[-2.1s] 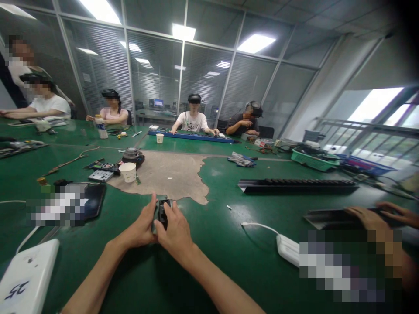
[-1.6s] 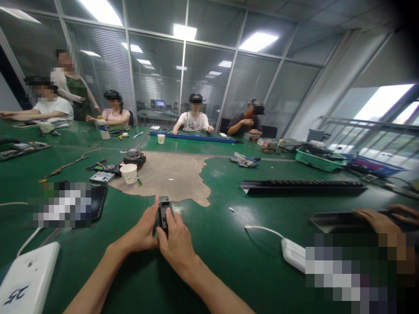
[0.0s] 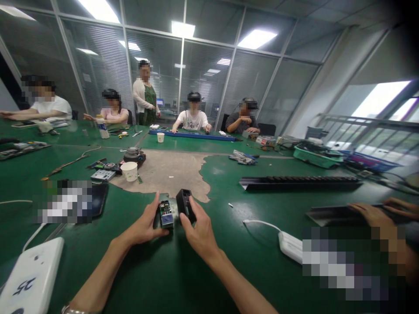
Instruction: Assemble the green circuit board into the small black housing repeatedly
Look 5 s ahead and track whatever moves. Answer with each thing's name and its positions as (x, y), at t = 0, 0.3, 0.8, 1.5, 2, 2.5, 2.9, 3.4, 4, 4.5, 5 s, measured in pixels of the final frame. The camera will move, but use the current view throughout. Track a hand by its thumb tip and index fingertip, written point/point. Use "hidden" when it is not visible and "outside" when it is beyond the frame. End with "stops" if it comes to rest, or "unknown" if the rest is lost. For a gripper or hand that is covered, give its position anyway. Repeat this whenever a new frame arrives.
small black housing: (185, 204) (170, 207) (163, 212) (165, 212) (187, 203) (199, 211) (199, 211) (179, 208) (166, 210) (166, 213) (167, 210)
right hand: (185, 215)/(190, 196) (166, 218)/(171, 197) (161, 222)/(166, 203) (162, 227)/(167, 207) (186, 214)/(189, 197) (196, 222)/(202, 205) (197, 223)/(200, 204) (180, 220)/(182, 199) (163, 225)/(167, 202) (160, 232)/(168, 208) (164, 225)/(170, 202)

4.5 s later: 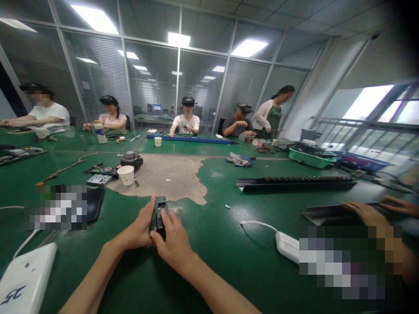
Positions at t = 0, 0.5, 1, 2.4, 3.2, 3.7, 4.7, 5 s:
small black housing: (161, 215) (162, 211) (192, 209) (162, 211) (160, 216) (169, 207) (186, 213) (172, 206)
right hand: (156, 235)/(163, 210) (160, 227)/(165, 204) (191, 219)/(196, 200) (158, 224)/(164, 202) (158, 233)/(163, 211) (168, 219)/(175, 198) (186, 222)/(190, 205) (169, 214)/(175, 196)

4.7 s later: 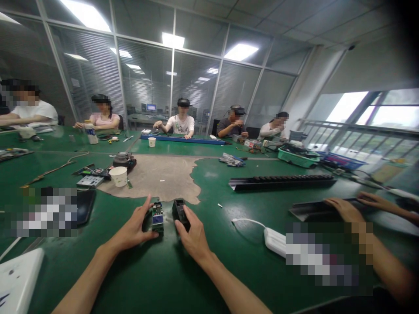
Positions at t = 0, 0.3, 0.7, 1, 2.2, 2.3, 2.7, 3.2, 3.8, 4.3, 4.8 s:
small black housing: (179, 213) (165, 206) (159, 209) (156, 215) (180, 212) (180, 214) (181, 214) (182, 211) (155, 208) (153, 215) (155, 214)
right hand: (179, 222)/(183, 205) (163, 214)/(168, 196) (154, 218)/(161, 199) (151, 227)/(158, 207) (178, 225)/(183, 207) (177, 224)/(184, 206) (175, 228)/(188, 202) (179, 221)/(184, 204) (151, 221)/(158, 198) (150, 229)/(156, 207) (151, 224)/(156, 205)

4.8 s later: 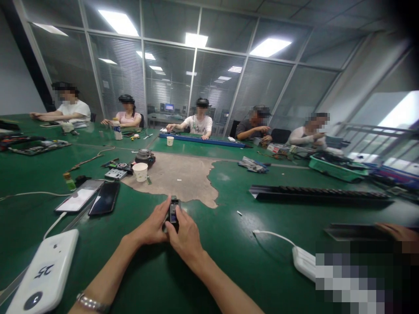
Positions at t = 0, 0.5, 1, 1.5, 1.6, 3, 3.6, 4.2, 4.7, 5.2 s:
small black housing: (174, 214) (201, 212) (200, 215) (196, 213) (187, 209) (181, 205) (200, 214) (200, 215) (190, 207) (176, 211)
right hand: (170, 223)/(176, 205) (200, 220)/(204, 204) (196, 226)/(205, 208) (195, 223)/(198, 205) (186, 221)/(191, 202) (177, 218)/(186, 197) (198, 226)/(204, 207) (195, 231)/(204, 209) (187, 220)/(192, 199) (170, 225)/(178, 202)

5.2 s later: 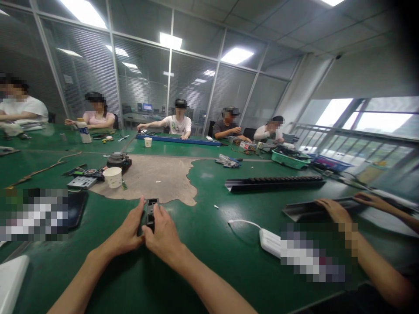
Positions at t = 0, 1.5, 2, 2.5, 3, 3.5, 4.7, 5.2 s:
small black housing: (151, 214) (179, 213) (178, 214) (165, 209) (152, 217) (152, 218) (179, 214) (180, 215)
left hand: (147, 230)/(143, 199) (151, 236)/(146, 199) (152, 235)/(147, 199) (151, 235)/(144, 199) (148, 233)/(143, 200) (147, 237)/(147, 201) (154, 235)/(146, 198) (155, 235)/(147, 199)
right hand: (146, 229)/(154, 204) (177, 225)/(182, 204) (175, 227)/(181, 206) (164, 220)/(169, 200) (144, 230)/(152, 210) (146, 235)/(155, 210) (174, 229)/(186, 204) (175, 229)/(189, 203)

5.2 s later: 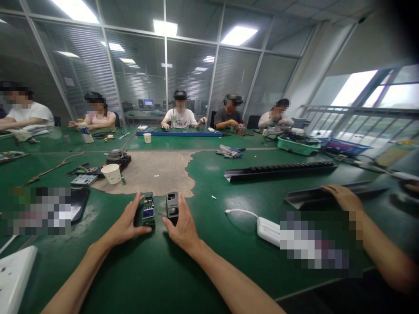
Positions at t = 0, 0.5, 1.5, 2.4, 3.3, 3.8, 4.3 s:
small black housing: (172, 206) (154, 199) (143, 209) (169, 205) (150, 203) (143, 210) (144, 209)
right hand: (168, 219)/(181, 194) (154, 207)/(158, 190) (136, 222)/(148, 198) (166, 216)/(173, 198) (147, 211)/(151, 194) (139, 223)/(145, 204) (140, 222)/(149, 201)

